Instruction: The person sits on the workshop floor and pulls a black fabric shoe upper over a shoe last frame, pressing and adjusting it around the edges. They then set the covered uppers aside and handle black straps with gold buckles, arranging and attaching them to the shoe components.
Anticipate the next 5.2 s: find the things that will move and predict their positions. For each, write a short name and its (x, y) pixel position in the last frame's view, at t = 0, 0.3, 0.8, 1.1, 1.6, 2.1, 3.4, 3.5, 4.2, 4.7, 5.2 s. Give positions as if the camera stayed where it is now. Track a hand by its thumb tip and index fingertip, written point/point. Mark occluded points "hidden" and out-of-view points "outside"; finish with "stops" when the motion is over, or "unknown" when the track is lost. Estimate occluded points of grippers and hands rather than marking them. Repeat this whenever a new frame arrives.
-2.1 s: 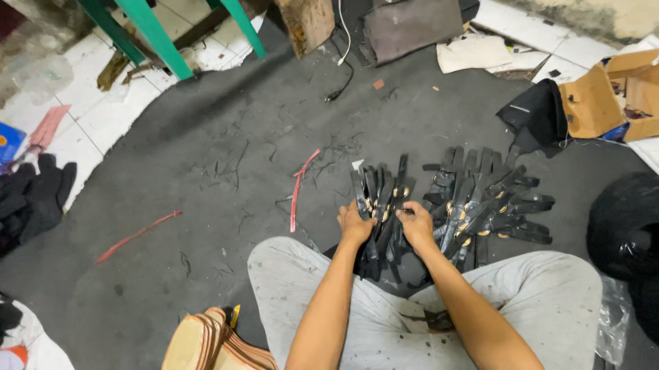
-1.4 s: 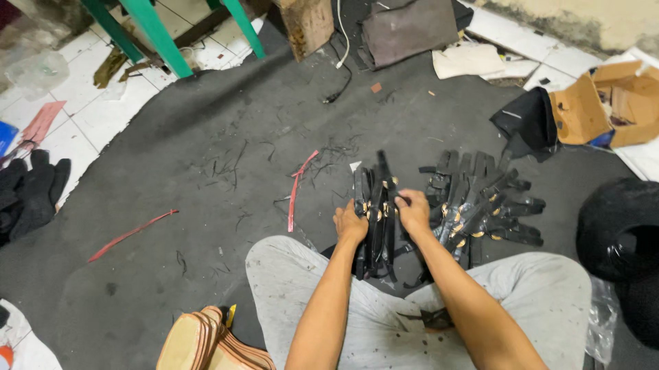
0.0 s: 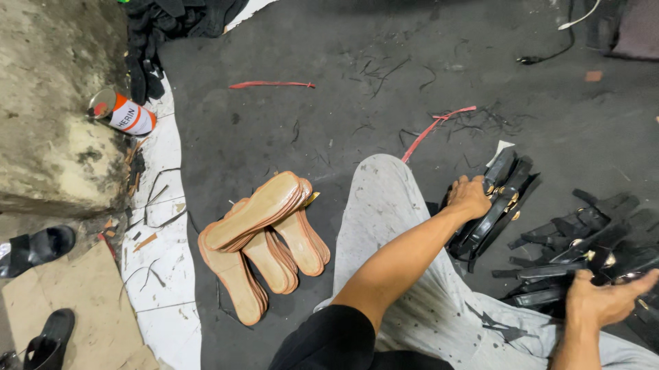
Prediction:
bundle of black buckled straps: (592, 280) (631, 283) (532, 265) (531, 257) (531, 259) (524, 254) (523, 252) (523, 250) (523, 247) (518, 249) (518, 246)
left hand: (494, 193)/(486, 170) (521, 195)/(524, 171) (540, 262)/(559, 256) (539, 256)/(549, 242) (535, 255)/(541, 247) (531, 246)/(543, 239) (539, 242)/(523, 232) (539, 241)/(524, 232) (532, 236)/(528, 241) (532, 237)/(532, 237) (531, 245)/(534, 236)
right hand: (584, 267)/outside (631, 287)/outside (526, 284)/(556, 276) (550, 291)/(550, 287) (577, 297)/(579, 291) (564, 288)/(571, 276) (536, 256)/(553, 250) (537, 257)/(549, 254) (536, 260)/(541, 255) (538, 267)/(539, 261) (544, 251)/(540, 270)

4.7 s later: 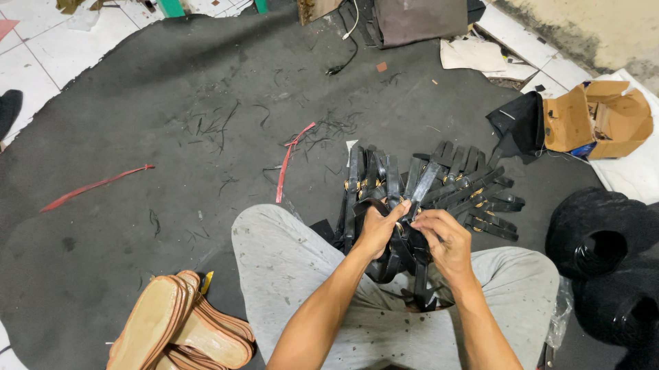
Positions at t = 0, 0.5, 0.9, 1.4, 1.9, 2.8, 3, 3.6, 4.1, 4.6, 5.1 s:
bundle of black buckled straps: (402, 220) (401, 217) (398, 216) (400, 217) (397, 216) (395, 217) (396, 218) (395, 217) (395, 217) (394, 217) (385, 212)
left hand: (406, 205)/(406, 204) (408, 211)/(407, 203) (413, 214)/(408, 204) (412, 215)/(407, 205) (410, 211)/(403, 203) (408, 215)/(404, 198) (409, 215)/(406, 200) (413, 216)/(407, 202) (413, 218)/(407, 203) (408, 216)/(404, 200) (399, 202)/(401, 198)
right hand: (420, 227)/(418, 223) (418, 212)/(423, 227) (432, 208)/(419, 221) (431, 214)/(421, 223) (426, 216)/(418, 224) (419, 219)/(420, 207) (424, 217)/(422, 207) (419, 215)/(422, 210) (427, 210)/(424, 214) (422, 217)/(421, 211) (436, 212)/(432, 205)

